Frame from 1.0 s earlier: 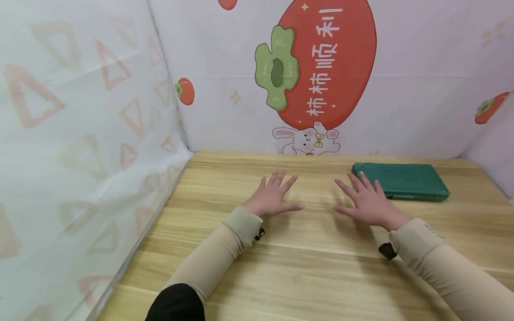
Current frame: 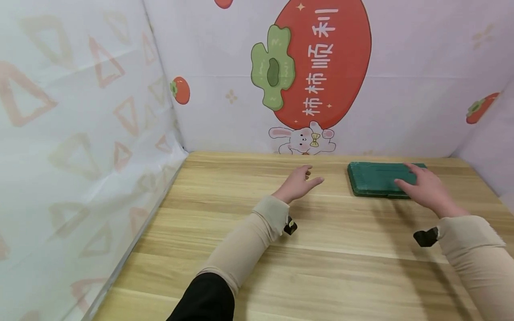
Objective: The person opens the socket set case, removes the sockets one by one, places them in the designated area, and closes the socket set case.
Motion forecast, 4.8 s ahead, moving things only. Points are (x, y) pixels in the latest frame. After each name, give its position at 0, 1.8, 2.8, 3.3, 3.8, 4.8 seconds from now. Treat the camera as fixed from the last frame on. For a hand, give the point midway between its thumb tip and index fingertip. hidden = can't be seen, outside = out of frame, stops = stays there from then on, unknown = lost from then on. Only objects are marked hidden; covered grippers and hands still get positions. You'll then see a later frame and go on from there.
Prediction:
green plastic socket set case: (387, 178) (380, 183) (330, 182) (312, 183) (306, 184) (309, 186)
left hand: (319, 172) (343, 183) (296, 184) (276, 185) (270, 186) (295, 181)
right hand: (402, 172) (423, 191) (369, 186) (348, 186) (343, 187) (350, 190)

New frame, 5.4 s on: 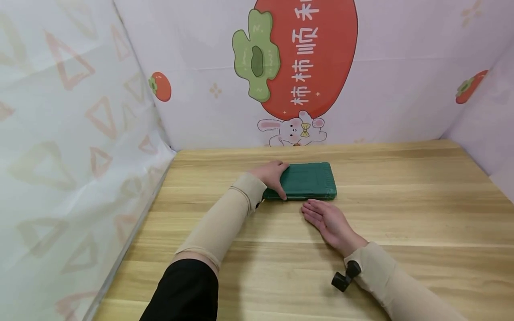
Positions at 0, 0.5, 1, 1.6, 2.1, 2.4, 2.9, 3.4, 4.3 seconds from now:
left hand: (290, 180) (289, 179) (290, 178) (289, 179) (288, 183) (278, 186) (276, 179) (271, 159) (257, 152)
right hand: (314, 201) (309, 201) (306, 194) (305, 196) (304, 196) (302, 196) (321, 196) (321, 204) (325, 213)

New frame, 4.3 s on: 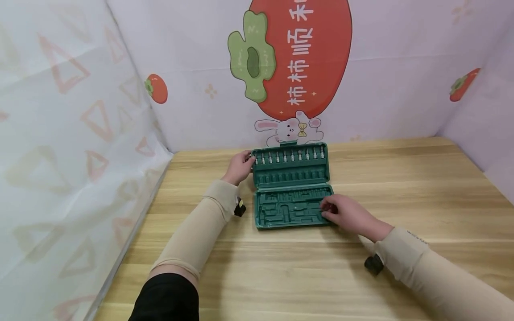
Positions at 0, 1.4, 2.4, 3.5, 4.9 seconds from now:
green plastic socket set case: (292, 187) (293, 198) (298, 196) (298, 196) (304, 194)
left hand: (254, 153) (257, 171) (259, 170) (268, 167) (266, 169)

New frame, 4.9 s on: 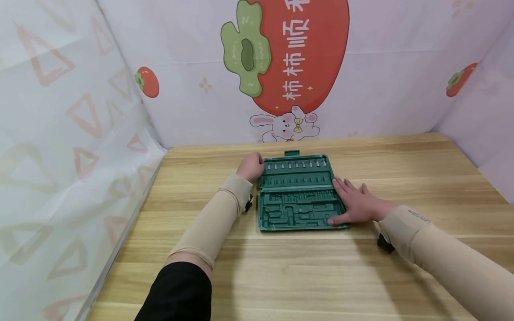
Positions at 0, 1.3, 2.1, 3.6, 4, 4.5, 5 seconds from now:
left hand: (261, 165) (261, 166) (255, 159) (255, 164) (252, 165) (255, 159) (268, 155)

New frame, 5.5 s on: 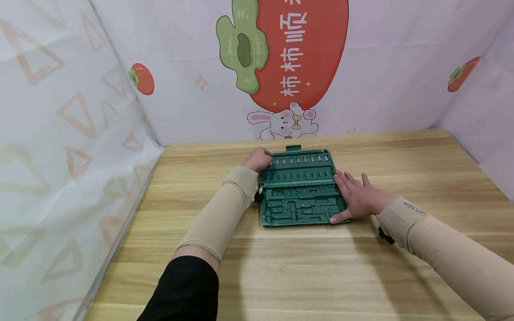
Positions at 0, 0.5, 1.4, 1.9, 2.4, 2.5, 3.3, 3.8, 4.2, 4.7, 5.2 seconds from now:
small silver metal socket: (271, 161) (270, 161) (258, 156) (252, 163) (252, 165) (252, 166) hidden hidden hidden hidden (250, 166)
left hand: (272, 157) (271, 155) (259, 149) (251, 159) (249, 164) (248, 163) (255, 164) (255, 164) (250, 166) (249, 166) (248, 153)

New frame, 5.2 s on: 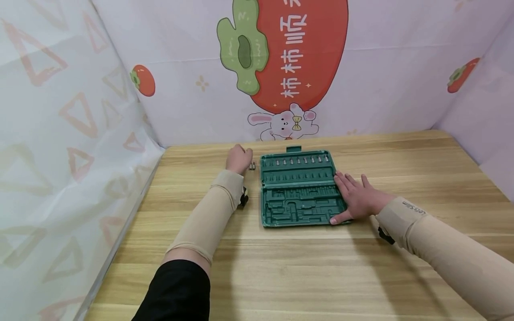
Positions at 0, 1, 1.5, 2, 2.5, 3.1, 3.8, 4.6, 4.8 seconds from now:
small silver metal socket: (278, 162) (278, 162) (278, 162) (278, 161) (278, 160) (278, 154) (263, 158) (260, 160) (258, 160)
left hand: (248, 154) (278, 156) (280, 156) (278, 156) (278, 157) (276, 148) (263, 153) (259, 155) (257, 156)

